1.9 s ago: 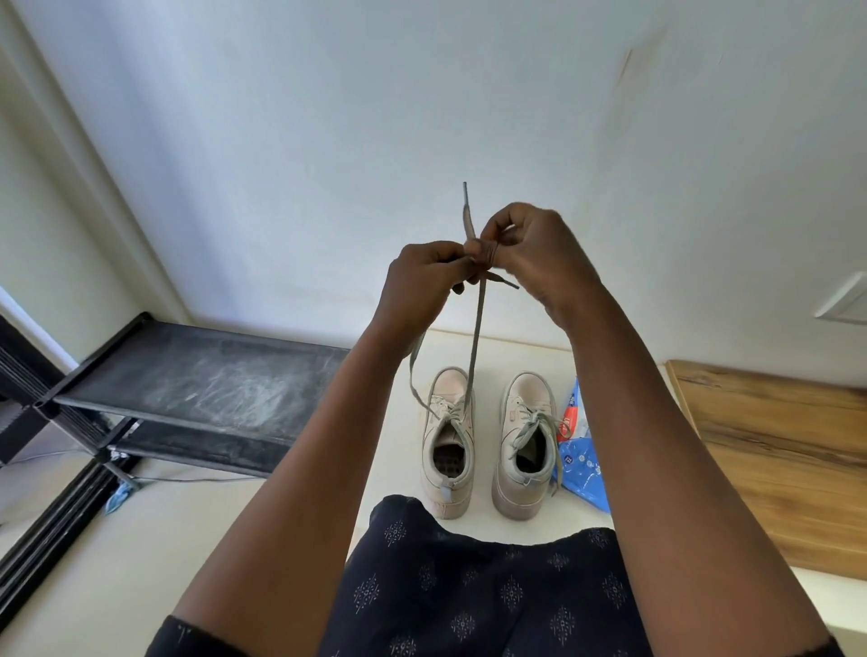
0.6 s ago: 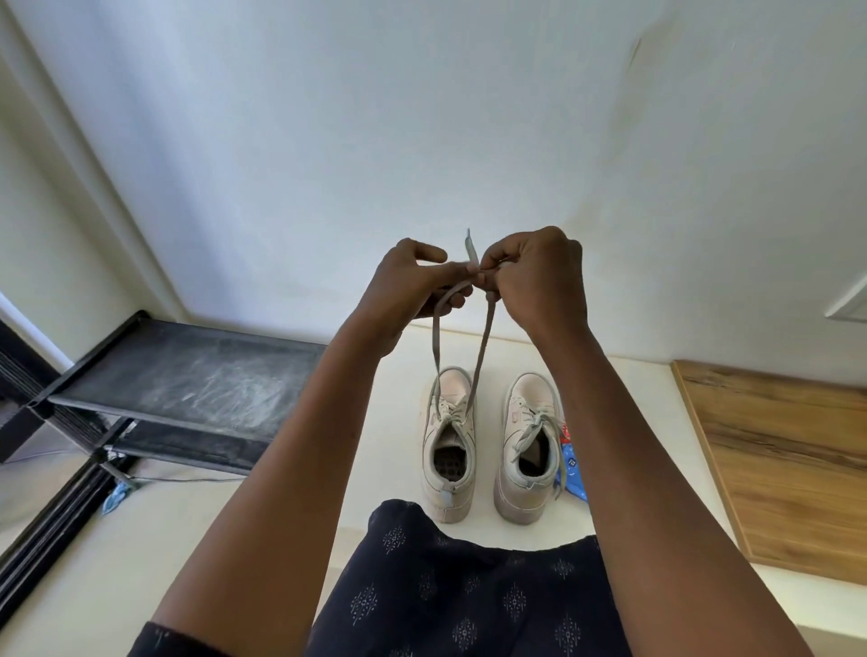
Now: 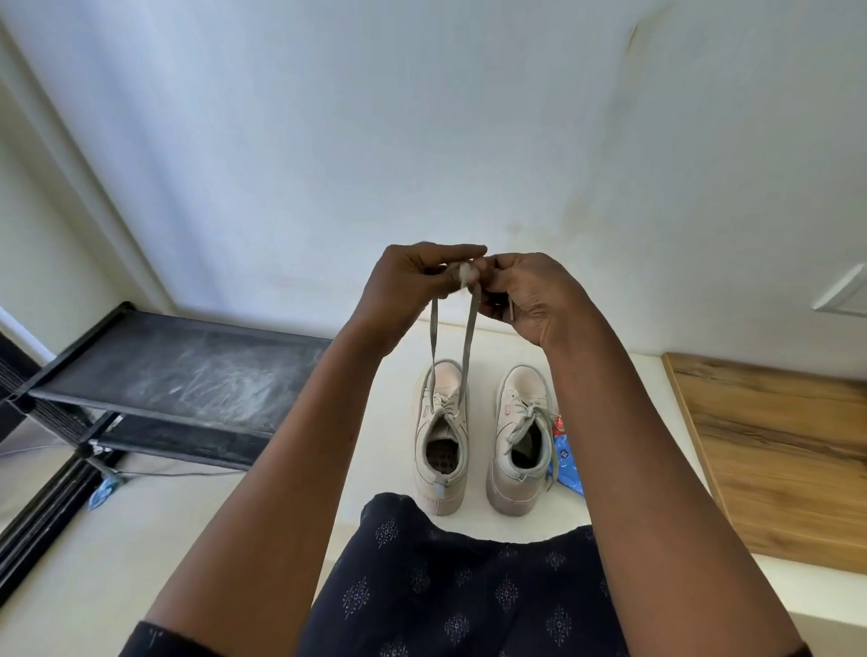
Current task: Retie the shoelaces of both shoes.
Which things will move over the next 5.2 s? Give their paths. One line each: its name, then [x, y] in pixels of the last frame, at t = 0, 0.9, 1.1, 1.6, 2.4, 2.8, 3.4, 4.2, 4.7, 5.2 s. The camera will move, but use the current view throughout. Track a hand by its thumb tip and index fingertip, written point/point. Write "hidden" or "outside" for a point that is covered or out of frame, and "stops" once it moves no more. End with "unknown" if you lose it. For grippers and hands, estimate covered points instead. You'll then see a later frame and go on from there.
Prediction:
left hand: [474, 272]/[482, 253] [420, 303]/[427, 321] [421, 359]/[399, 366] [355, 406]/[348, 418] [434, 406]/[430, 405] [406, 410]/[424, 408] [412, 421]/[416, 434] [424, 397]/[439, 377] [442, 403]/[453, 405] [447, 387]/[447, 399]
right hand: [468, 269]/[470, 273] [466, 351]/[479, 354] [499, 364]/[515, 377] [522, 411]/[534, 415] [467, 408]/[451, 400] [477, 409]/[456, 412] [484, 414]/[471, 418] [450, 381]/[450, 371] [434, 371]/[440, 363] [441, 387]/[447, 382]

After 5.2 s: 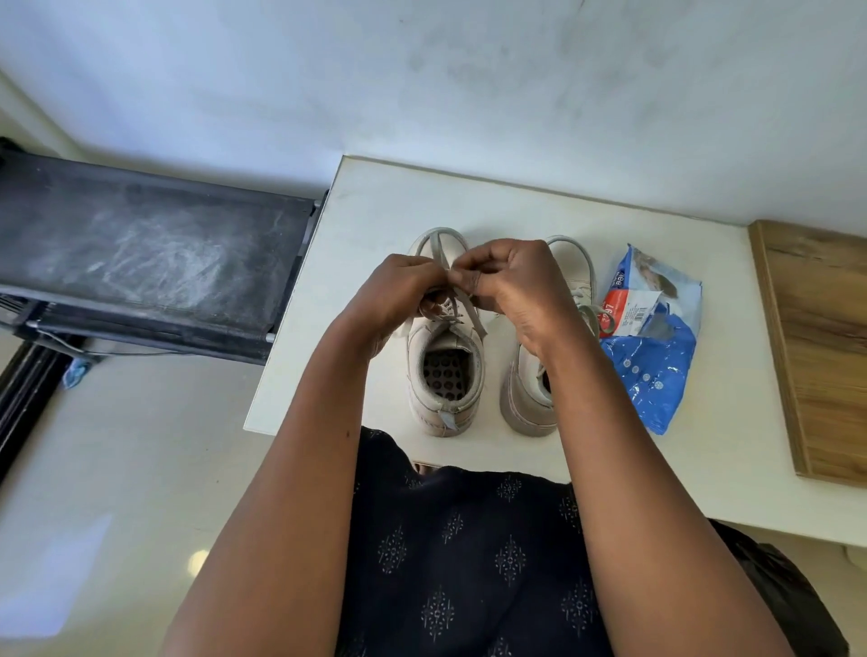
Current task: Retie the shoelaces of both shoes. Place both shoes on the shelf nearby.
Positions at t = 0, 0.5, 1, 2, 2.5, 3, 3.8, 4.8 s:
white sneaker: [446, 339] [445, 338] [445, 339] [433, 333] [448, 328] [448, 326] [456, 314] [202, 216]
white sneaker: [553, 335] [553, 335] [553, 335] [553, 335] [553, 335] [553, 335] [557, 338] [310, 202]
left hand: [454, 279]/[455, 295] [439, 280]/[445, 292] [451, 279]/[447, 286] [459, 284]/[423, 306] [371, 328]/[389, 339] [393, 327]/[395, 356] [475, 384]/[463, 341] [228, 290]/[196, 305]
right hand: [446, 279]/[455, 270] [486, 260]/[486, 255] [446, 296]/[458, 285] [451, 297]/[440, 285] [506, 281]/[485, 286] [512, 287]/[495, 285] [538, 394]/[576, 381] [261, 274]/[282, 278]

